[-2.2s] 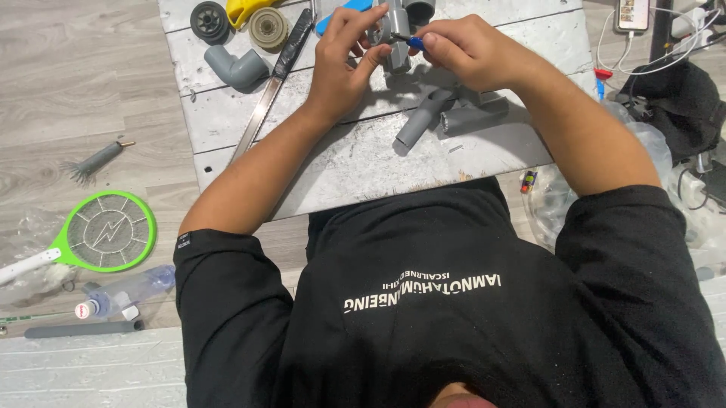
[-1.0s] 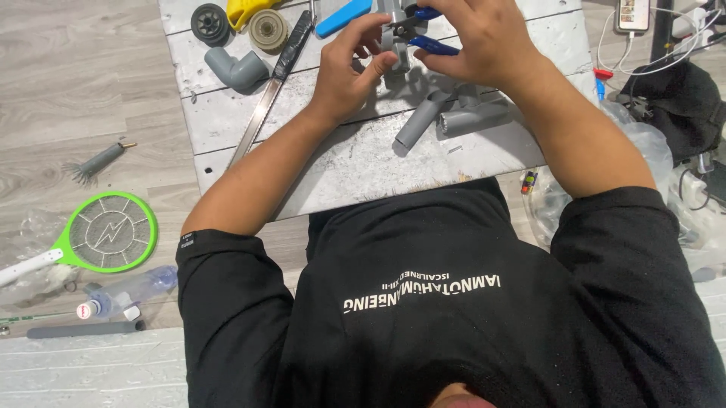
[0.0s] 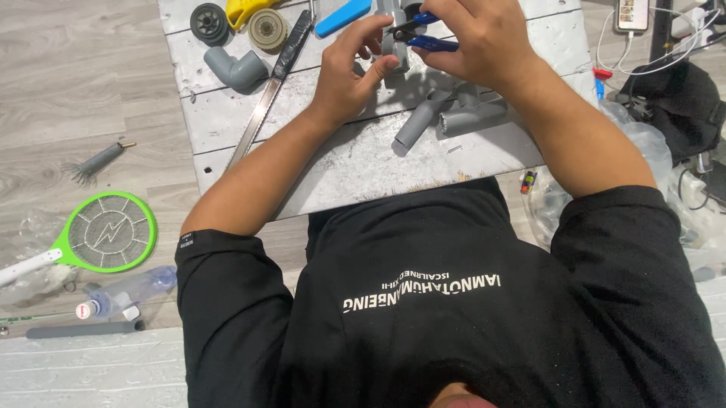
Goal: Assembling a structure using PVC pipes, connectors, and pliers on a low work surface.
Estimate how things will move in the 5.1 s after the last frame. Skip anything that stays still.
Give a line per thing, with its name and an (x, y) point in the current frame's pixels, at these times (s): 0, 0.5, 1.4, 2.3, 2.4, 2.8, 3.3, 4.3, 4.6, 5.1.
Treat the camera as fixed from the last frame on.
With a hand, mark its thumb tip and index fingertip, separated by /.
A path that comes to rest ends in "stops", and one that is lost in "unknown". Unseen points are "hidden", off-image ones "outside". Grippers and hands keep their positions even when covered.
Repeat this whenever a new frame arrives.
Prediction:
left hand: (402, 61)/(391, 21) (403, 62)/(390, 20) (401, 61)/(392, 18) (395, 57)/(393, 29) (395, 56)/(392, 29) (394, 56)/(390, 23) (394, 55)/(391, 24) (388, 55)/(378, 10) (389, 54)/(381, 8) (389, 59)/(393, 16)
right hand: (417, 42)/(424, 10) (417, 42)/(422, 8) (427, 40)/(422, 7) (424, 42)/(421, 3) (422, 40)/(421, 3) (420, 42)/(419, 1) (427, 36)/(423, 0) (430, 48)/(423, 2) (429, 63)/(419, 24) (435, 66)/(420, 37)

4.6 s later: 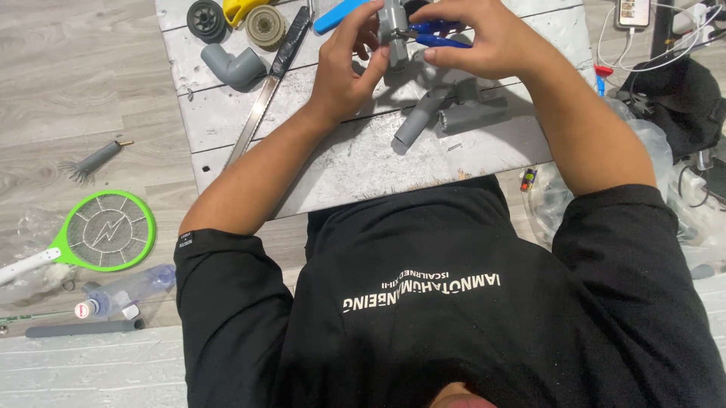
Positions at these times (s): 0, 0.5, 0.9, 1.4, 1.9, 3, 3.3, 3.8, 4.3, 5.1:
blue-handled cutting pliers: (428, 33) (427, 39) (428, 41) (429, 41) (435, 43) (434, 49) (433, 51) (433, 49) (433, 45) (426, 45)
left hand: (388, 52)/(380, 5) (389, 57)/(392, 14) (399, 62)/(397, 17) (392, 60)/(390, 15) (390, 61)/(395, 18) (400, 68)/(399, 22) (400, 68)/(399, 22) (401, 63)/(397, 19) (402, 58)/(395, 11) (401, 55)/(392, 10)
right hand: (429, 61)/(419, 21) (435, 64)/(420, 35) (430, 63)/(416, 37) (433, 58)/(421, 37) (454, 69)/(427, 36) (453, 63)/(432, 55) (449, 67)/(430, 57) (450, 66)/(431, 58) (450, 60)/(423, 42) (442, 58)/(430, 62)

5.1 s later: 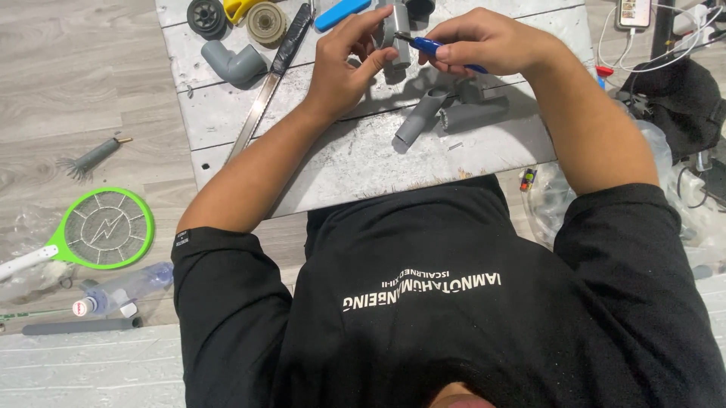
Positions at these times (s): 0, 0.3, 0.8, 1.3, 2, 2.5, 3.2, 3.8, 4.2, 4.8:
left hand: (401, 55)/(392, 9) (398, 54)/(390, 7) (403, 54)/(392, 13) (399, 56)/(383, 16) (403, 59)/(388, 17) (399, 61)/(385, 19) (400, 59)/(388, 25) (401, 62)/(386, 19) (397, 59)/(385, 20) (396, 55)/(379, 12)
right hand: (441, 58)/(429, 62) (440, 63)/(429, 61) (445, 62)/(429, 45) (440, 59)/(424, 26) (439, 60)/(419, 47) (435, 70)/(424, 58) (436, 66)/(414, 47) (431, 56)/(412, 49) (430, 50)/(415, 53) (420, 59)/(415, 25)

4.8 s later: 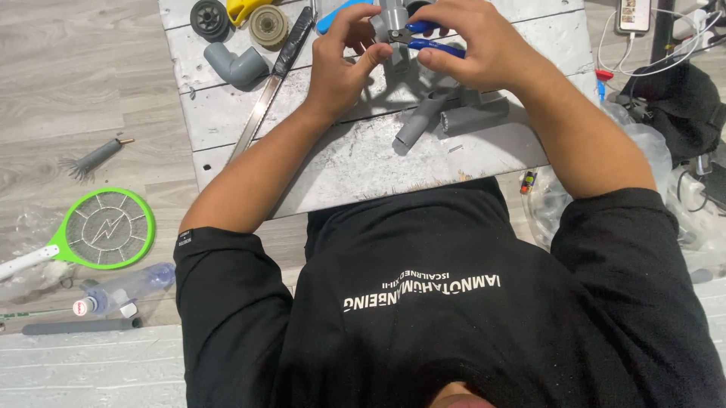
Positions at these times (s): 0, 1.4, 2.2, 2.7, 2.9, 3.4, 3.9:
left hand: (396, 55)/(379, 12) (397, 61)/(378, 27) (392, 54)/(377, 24) (392, 52)/(376, 22) (393, 52)/(376, 17) (393, 55)/(376, 24) (380, 38)/(378, 11)
right hand: (421, 59)/(415, 25) (427, 58)/(419, 53) (423, 57)/(412, 45) (426, 54)/(417, 51) (425, 54)/(414, 54) (422, 59)/(418, 53) (421, 62)/(414, 32)

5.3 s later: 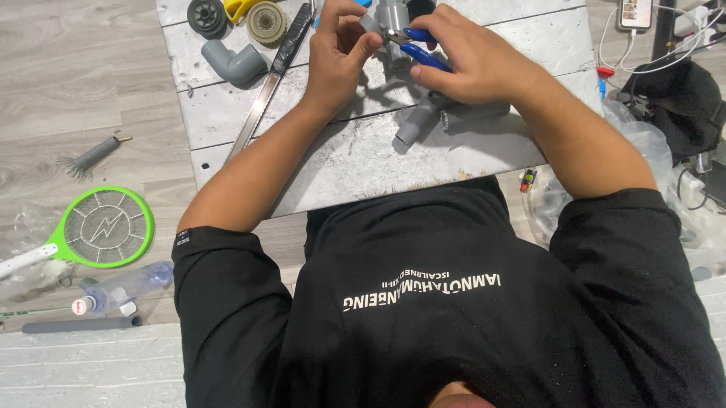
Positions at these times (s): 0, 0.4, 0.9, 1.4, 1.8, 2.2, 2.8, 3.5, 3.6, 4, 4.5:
blue-handled cutting pliers: (416, 44) (413, 48) (415, 53) (418, 57) (418, 59) (418, 53) (412, 45) (416, 56) (418, 55) (412, 46) (417, 24)
left hand: (384, 41)/(367, 18) (380, 39)/(367, 12) (380, 39)/(374, 15) (387, 43)/(374, 25) (386, 46)/(371, 31) (381, 41)/(373, 21) (372, 35)/(369, 21) (379, 42)/(363, 26) (380, 43)/(361, 26) (367, 28)/(363, 14) (351, 19)/outside
right hand: (417, 73)/(416, 30) (418, 89)/(415, 36) (420, 80)/(427, 72) (419, 87)/(420, 71) (417, 87)/(420, 73) (416, 87)/(416, 55) (419, 75)/(411, 32) (415, 80)/(414, 45) (416, 79)/(415, 44) (413, 78)/(410, 35) (420, 49)/outside

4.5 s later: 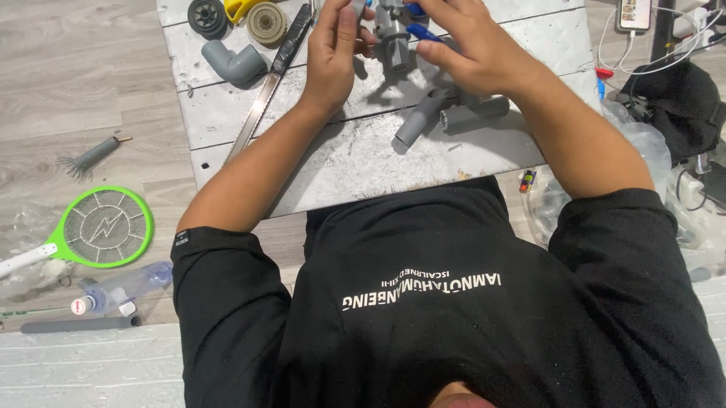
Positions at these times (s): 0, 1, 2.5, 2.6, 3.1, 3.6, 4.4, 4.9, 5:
blue-handled cutting pliers: (417, 23) (426, 37) (422, 41) stops
left hand: (352, 18)/outside (365, 24)/outside (377, 35)/(388, 3) (377, 35)/(388, 2) (375, 38)/(387, 6) (372, 30)/(384, 0) (379, 33)/(386, 2) stops
right hand: (421, 48)/outside (424, 59)/(420, 27) (441, 64)/(413, 41) (439, 65)/(415, 43) (419, 59)/(419, 56) (416, 58)/(414, 39) (420, 58)/(409, 45) (418, 56)/(421, 57) (416, 55)/(420, 50)

